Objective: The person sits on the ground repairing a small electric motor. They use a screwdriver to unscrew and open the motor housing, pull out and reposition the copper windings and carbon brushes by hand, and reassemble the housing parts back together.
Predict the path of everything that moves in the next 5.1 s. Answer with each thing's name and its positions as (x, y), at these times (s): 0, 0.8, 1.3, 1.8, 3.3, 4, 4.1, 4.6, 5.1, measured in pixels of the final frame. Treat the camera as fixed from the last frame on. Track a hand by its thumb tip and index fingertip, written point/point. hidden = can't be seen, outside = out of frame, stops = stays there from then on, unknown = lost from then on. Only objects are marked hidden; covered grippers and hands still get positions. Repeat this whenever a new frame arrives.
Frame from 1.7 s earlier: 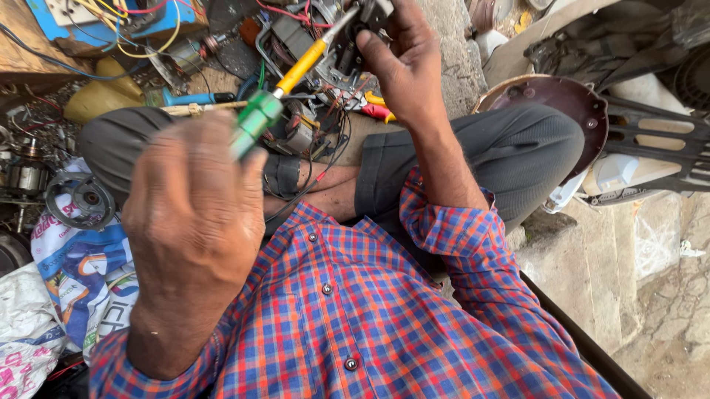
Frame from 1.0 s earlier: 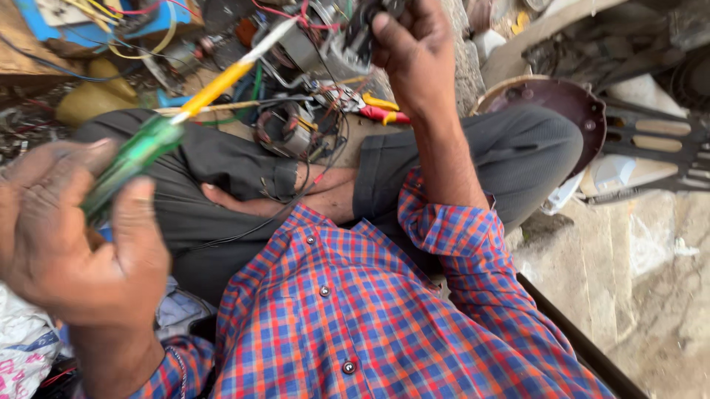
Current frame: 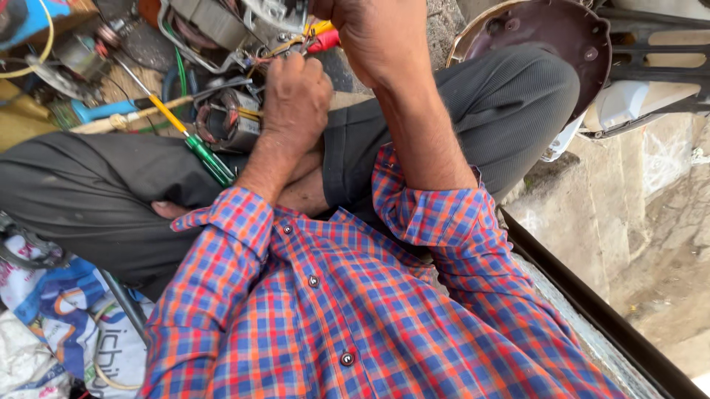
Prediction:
motor end bracket with black brush holder: (280, 11) outside outside hidden (274, 24) (235, 92) (233, 90) (235, 84) (228, 82)
red and yellow pliers: (314, 41) (363, 41) stops
left hand: (325, 83)/(323, 82) (350, 101)/(355, 85) (289, 2)/outside outside (204, 152)/(200, 142) (268, 141)/(263, 135) (266, 137)/(263, 135) (257, 131)/(259, 125) (251, 129)/(249, 130)
right hand: outside/(329, 7) outside outside unknown

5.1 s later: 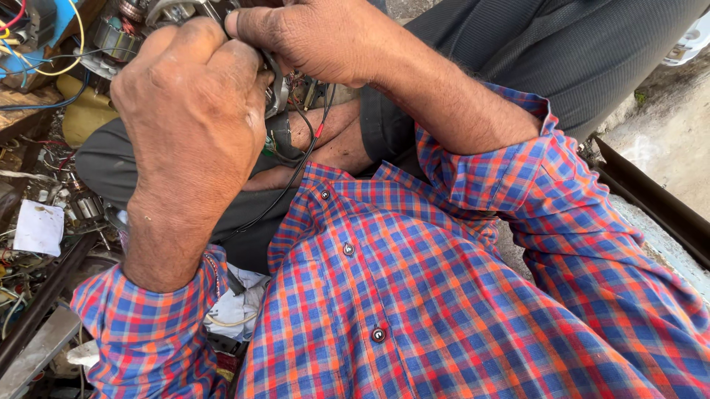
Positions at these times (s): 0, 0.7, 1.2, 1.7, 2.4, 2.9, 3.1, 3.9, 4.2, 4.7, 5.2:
green and yellow screwdriver: (267, 142) (267, 142) (267, 142) (267, 142) (267, 142) (267, 142) (267, 142) (223, 81) (222, 84) (174, 179) (166, 150)
motor end bracket with black brush holder: (211, 22) (208, 18) outside outside outside outside outside outside outside outside outside
left hand: (244, 77)/(240, 77) (250, 71)/(250, 80) (243, 37)/(236, 44) (247, 25)/(247, 34) (255, 15)/(251, 19) (264, 10)/(255, 16) (263, 15)/(258, 17) (283, 107)/(233, 84) (248, 113)/(212, 94) (184, 246)/(135, 254) (180, 213)/(143, 216)
right hand: (242, 33)/(259, 44) (233, 25)/(244, 44) outside outside outside outside outside outside outside outside outside

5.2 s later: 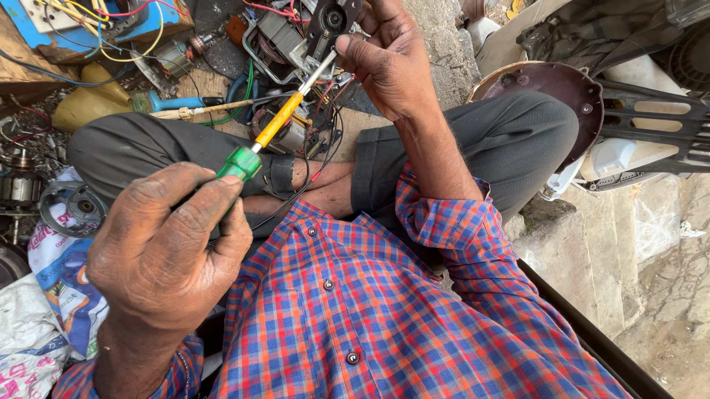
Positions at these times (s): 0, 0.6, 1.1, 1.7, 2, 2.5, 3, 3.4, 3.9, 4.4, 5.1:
green and yellow screwdriver: (262, 141) (263, 136) (270, 134) (268, 109) (257, 123) (193, 186) (255, 176) stops
motor end bracket with black brush holder: (335, 20) (331, 22) (331, 19) (333, 18) (332, 19) (331, 26) (330, 36) (324, 44) (312, 41) (304, 57) (285, 64)
left hand: (236, 192)/(230, 179) (243, 195)/(243, 175) (266, 191)/(248, 160) (266, 164)/(225, 141) (236, 172)/(191, 156) (191, 220)/(175, 212) (281, 150)/(243, 106) (327, 107)/(322, 63) (326, 101)/(308, 72) (325, 117)/(308, 86) (305, 109)/(321, 97)
right hand: (342, 46)/outside (338, 48)/outside (335, 45)/outside (337, 45)/outside (339, 45)/outside (335, 59)/outside (332, 70)/(332, 2) (326, 77)/(328, 8) (340, 66)/(324, 2) (336, 84)/(309, 24) (356, 46)/(283, 51)

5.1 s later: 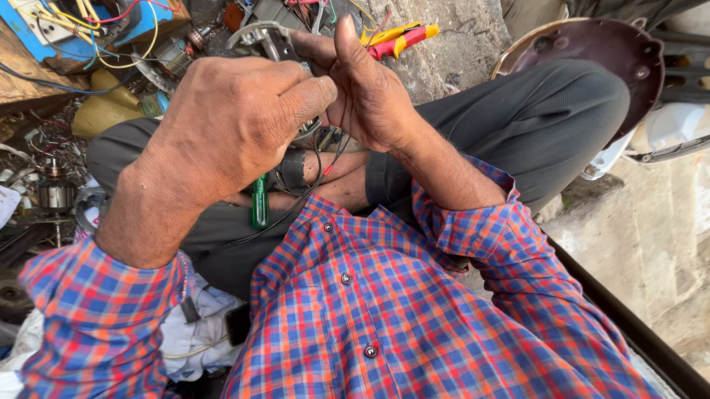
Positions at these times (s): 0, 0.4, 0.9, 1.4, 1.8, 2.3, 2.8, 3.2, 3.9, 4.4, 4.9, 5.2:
green and yellow screwdriver: (260, 186) (260, 186) (260, 186) (260, 186) (260, 186) (260, 186) (260, 186) (261, 156) (248, 189) (266, 154) (272, 145) (272, 145)
motor end bracket with black brush holder: (277, 55) (281, 56) (277, 50) (273, 60) (273, 53) (278, 40) (313, 40) (323, 18) (320, 22) (322, 33) stops
left hand: (301, 105)/(317, 91) (300, 110)/(294, 109) (323, 106)/(321, 105) (328, 111)/(330, 103) (328, 103)/(337, 94) (401, 154)/(399, 130) (354, 209)/(348, 206) (270, 191)/(250, 168) (233, 245)/(214, 220) (243, 207)/(236, 184) (247, 194)/(241, 169) (249, 198)/(249, 170)
right hand: (355, 26)/(279, 38) (347, 35)/(270, 46) (347, 43)/(278, 41) (365, 28)/(279, 48) (372, 26)/(290, 39) (384, 2)/(295, 29) outside/(303, 5) (358, 29)/outside (334, 27)/outside (333, 18)/(316, 8) (331, 20)/(312, 17) (329, 18)/(311, 18)

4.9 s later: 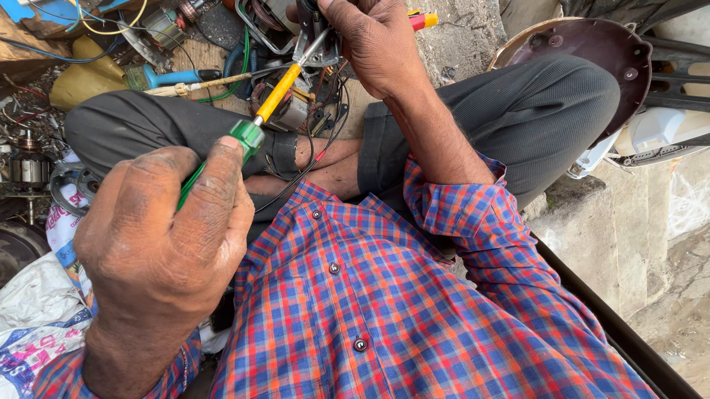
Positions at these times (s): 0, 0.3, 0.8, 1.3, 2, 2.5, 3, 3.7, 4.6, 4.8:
green and yellow screwdriver: (262, 117) (262, 116) (274, 106) (265, 100) (285, 77) (286, 78) (289, 77) (271, 77) (262, 81) (198, 100)
motor end bracket with black brush holder: (317, 16) (316, 16) (314, 7) outside outside outside outside outside outside outside
left hand: (234, 171)/(229, 144) (236, 175)/(237, 145) (282, 158)/(257, 111) (292, 154)/(272, 107) (317, 139)/(297, 74) (304, 152)/(310, 86) (298, 147)/(313, 86) (287, 152)/(289, 84) (263, 143)/(276, 92) (219, 165)/(178, 118)
right hand: (327, 0)/outside outside outside outside outside outside outside outside outside outside

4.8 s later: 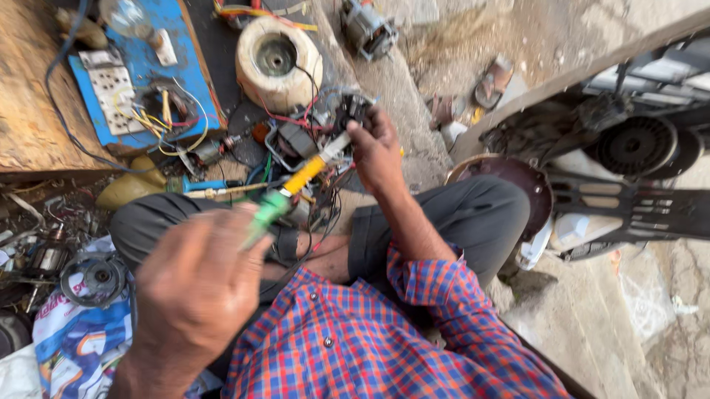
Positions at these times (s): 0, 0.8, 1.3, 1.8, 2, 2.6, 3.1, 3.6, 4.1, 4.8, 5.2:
green and yellow screwdriver: (287, 191) (278, 174) (283, 176) (294, 163) (294, 162) (292, 163) (289, 162) (287, 161) (283, 164) (285, 195) (287, 191)
motor end bracket with black brush holder: (351, 120) (342, 135) (340, 131) (343, 127) (343, 126) (352, 122) (351, 120) (350, 121) (346, 126) (344, 117) (343, 119)
left hand: (267, 237)/(254, 205) (263, 212)/(241, 194) (274, 212)/(259, 192) (299, 213)/(279, 167) (287, 206)/(287, 173) (287, 210)/(279, 160) (291, 206)/(265, 172) (293, 204)/(271, 159) (269, 189)/(271, 162) (276, 230)/(262, 204) (272, 222)/(272, 201)
right hand: (345, 118)/(345, 100) (336, 128)/(342, 107) (334, 126)/(342, 102) (336, 120)/(346, 94) (336, 120)/(345, 96) (343, 112)/(354, 88) (344, 115)/(349, 94) (341, 114)/(351, 91) (339, 119)/(348, 97) stops

